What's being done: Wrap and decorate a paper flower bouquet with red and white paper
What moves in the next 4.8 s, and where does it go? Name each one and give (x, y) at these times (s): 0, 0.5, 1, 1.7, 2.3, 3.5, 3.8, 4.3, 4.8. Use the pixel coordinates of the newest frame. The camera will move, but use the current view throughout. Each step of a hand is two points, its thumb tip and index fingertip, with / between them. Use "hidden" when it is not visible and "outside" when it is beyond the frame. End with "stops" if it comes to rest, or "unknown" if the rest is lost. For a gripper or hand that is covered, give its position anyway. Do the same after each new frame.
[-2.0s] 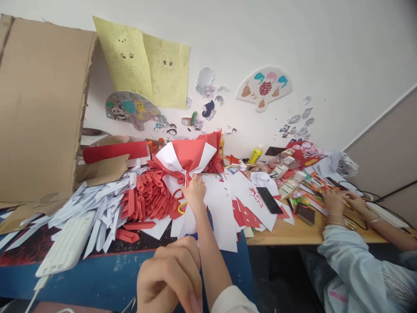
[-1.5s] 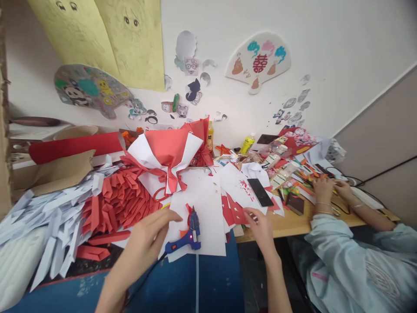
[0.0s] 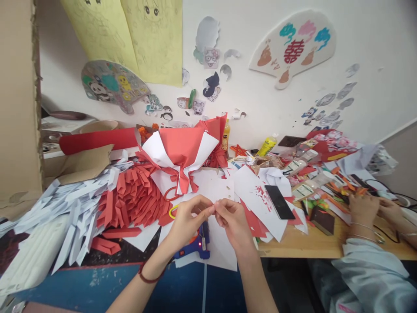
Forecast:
blue hot glue gun: (201, 244) (201, 244) (201, 244) (201, 244) (197, 243) (169, 244) (169, 244) (171, 244) (180, 250)
small white paper star: (214, 206) (209, 205) (202, 205) (205, 200) (206, 191) (206, 217) (207, 217) (208, 216) (198, 194)
left hand: (217, 207)/(213, 211) (209, 202)/(207, 207) (200, 204)/(200, 209) (199, 200)/(199, 202) (185, 250)/(186, 235) (163, 251)/(178, 257) (163, 251)/(179, 255) (165, 252)/(182, 250) (171, 260)/(181, 248)
right hand: (215, 201)/(218, 216) (211, 200)/(217, 214) (204, 202)/(204, 207) (206, 203)/(207, 203) (206, 192)/(206, 192) (203, 215)/(204, 215) (204, 215)/(205, 214) (206, 213)/(206, 213) (211, 201)/(212, 203)

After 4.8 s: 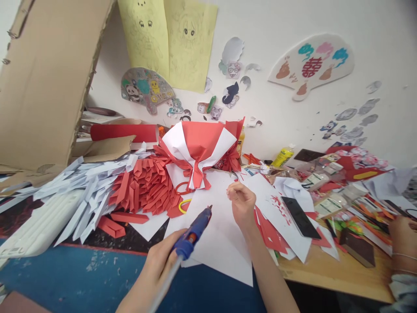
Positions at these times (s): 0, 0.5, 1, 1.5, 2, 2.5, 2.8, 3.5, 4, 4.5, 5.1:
blue hot glue gun: (192, 237) (207, 231) (204, 230) stops
small white paper star: (216, 179) (209, 155) (178, 126) (190, 126) stops
left hand: (181, 247)/(191, 239) (199, 241)/(203, 223) (198, 243)/(198, 221) (180, 153)/(186, 144) (186, 112)/(191, 119) (184, 116)/(191, 116) (186, 118)/(192, 116) (184, 118)/(190, 116) (182, 116)/(189, 115) (199, 139)/(209, 137) (187, 238)/(191, 226)
right hand: (229, 189)/(229, 193) (209, 154)/(209, 157) (176, 122)/(177, 127) (191, 121)/(191, 126) (191, 120)/(190, 124) (189, 120)/(189, 125) (190, 121)/(189, 126) (187, 119)/(192, 120) (216, 100)/(215, 107) (312, 205)/(307, 201) (283, 257)/(271, 238)

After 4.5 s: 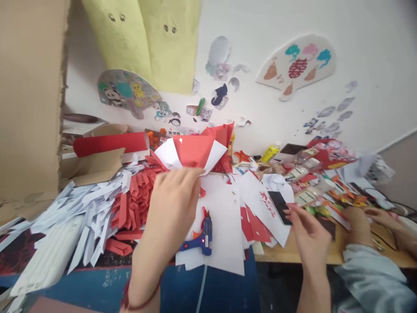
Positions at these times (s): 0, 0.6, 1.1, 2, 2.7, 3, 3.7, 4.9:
blue hot glue gun: (204, 238) (204, 238) (204, 238) (204, 238) (204, 238) (204, 238) (197, 235) (172, 252)
small white paper star: hidden hidden hidden (218, 237) (216, 238) (217, 238) (233, 217) (220, 237)
left hand: (194, 181)/(203, 174) (189, 249)/(192, 238) (189, 248)/(192, 239) (217, 238)/(216, 240) (213, 239)/(212, 245) (211, 238)/(210, 243) (184, 247)/(192, 232) (152, 264)/(166, 267)
right hand: (290, 213)/(288, 206) (268, 250)/(260, 234) (263, 243)/(261, 237) (222, 239)/(219, 246) (221, 241)/(218, 241) (222, 240)/(220, 242) (235, 219)/(234, 221) (232, 237)/(216, 243)

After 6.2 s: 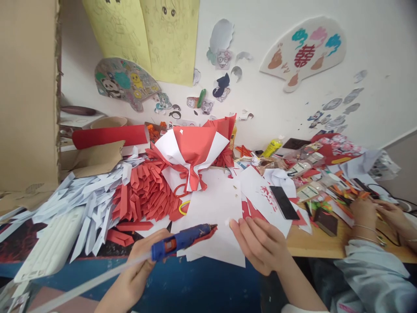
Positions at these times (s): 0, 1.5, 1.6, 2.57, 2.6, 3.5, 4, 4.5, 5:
blue hot glue gun: (180, 241) (207, 211) stops
small white paper star: (227, 223) hidden hidden hidden hidden (227, 207) (230, 217) (208, 182) (203, 149)
left hand: (158, 253)/(169, 242) (190, 214)/(194, 209) (191, 214)/(196, 210) (190, 213)/(196, 210) (191, 213)/(197, 210) (214, 217)/(224, 212) (215, 234)/(229, 227) (207, 183)/(206, 188) (205, 150)/(204, 160)
right hand: (236, 223)/(227, 230) (232, 198)/(230, 196) (231, 200)/(229, 198) (228, 196)/(227, 198) (228, 196)/(228, 198) (235, 206)/(228, 207) (237, 215)/(227, 224) (242, 185)/(239, 179) (208, 136)/(208, 123)

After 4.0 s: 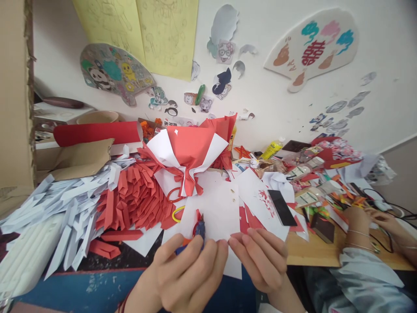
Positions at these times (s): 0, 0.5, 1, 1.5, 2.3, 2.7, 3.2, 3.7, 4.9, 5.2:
red and white paper bouquet: (188, 153) (188, 153) (187, 149) (190, 150) (189, 151) (187, 152) (194, 148) (192, 145) (191, 149) (189, 152)
small white paper star: (228, 240) (204, 195) (199, 153) (202, 151) (202, 147) stops
left hand: (210, 262)/(227, 254) (202, 196)/(202, 201) (202, 154)/(201, 166) (204, 154)/(206, 159) (204, 184)/(200, 194) (185, 197)/(182, 207) (192, 133)/(194, 121) (187, 122)/(190, 121) (176, 140)/(187, 142) (195, 213)/(205, 214)
right hand: (236, 233)/(224, 246) (243, 199)/(239, 194) (206, 139)/(207, 124) (203, 149)/(199, 129) (202, 147)/(201, 124) (199, 148)/(199, 123) (204, 148)/(194, 118) (199, 152)/(180, 113) (199, 143)/(189, 111) (228, 115)/(225, 114)

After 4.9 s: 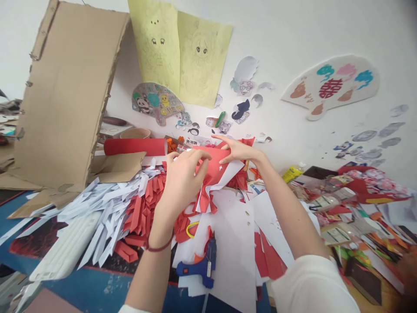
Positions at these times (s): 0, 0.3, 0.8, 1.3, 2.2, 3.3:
left hand: (204, 161)/(213, 163) (215, 228)/(224, 230) (191, 263)/(196, 260) (194, 260)/(196, 255) (183, 268)/(189, 262) (238, 264)/(239, 259)
right hand: (220, 163)/(213, 135) (248, 142)/(245, 140) (303, 287)/(297, 285) (267, 257)/(260, 247) (262, 248)/(257, 251) (252, 258)/(249, 261)

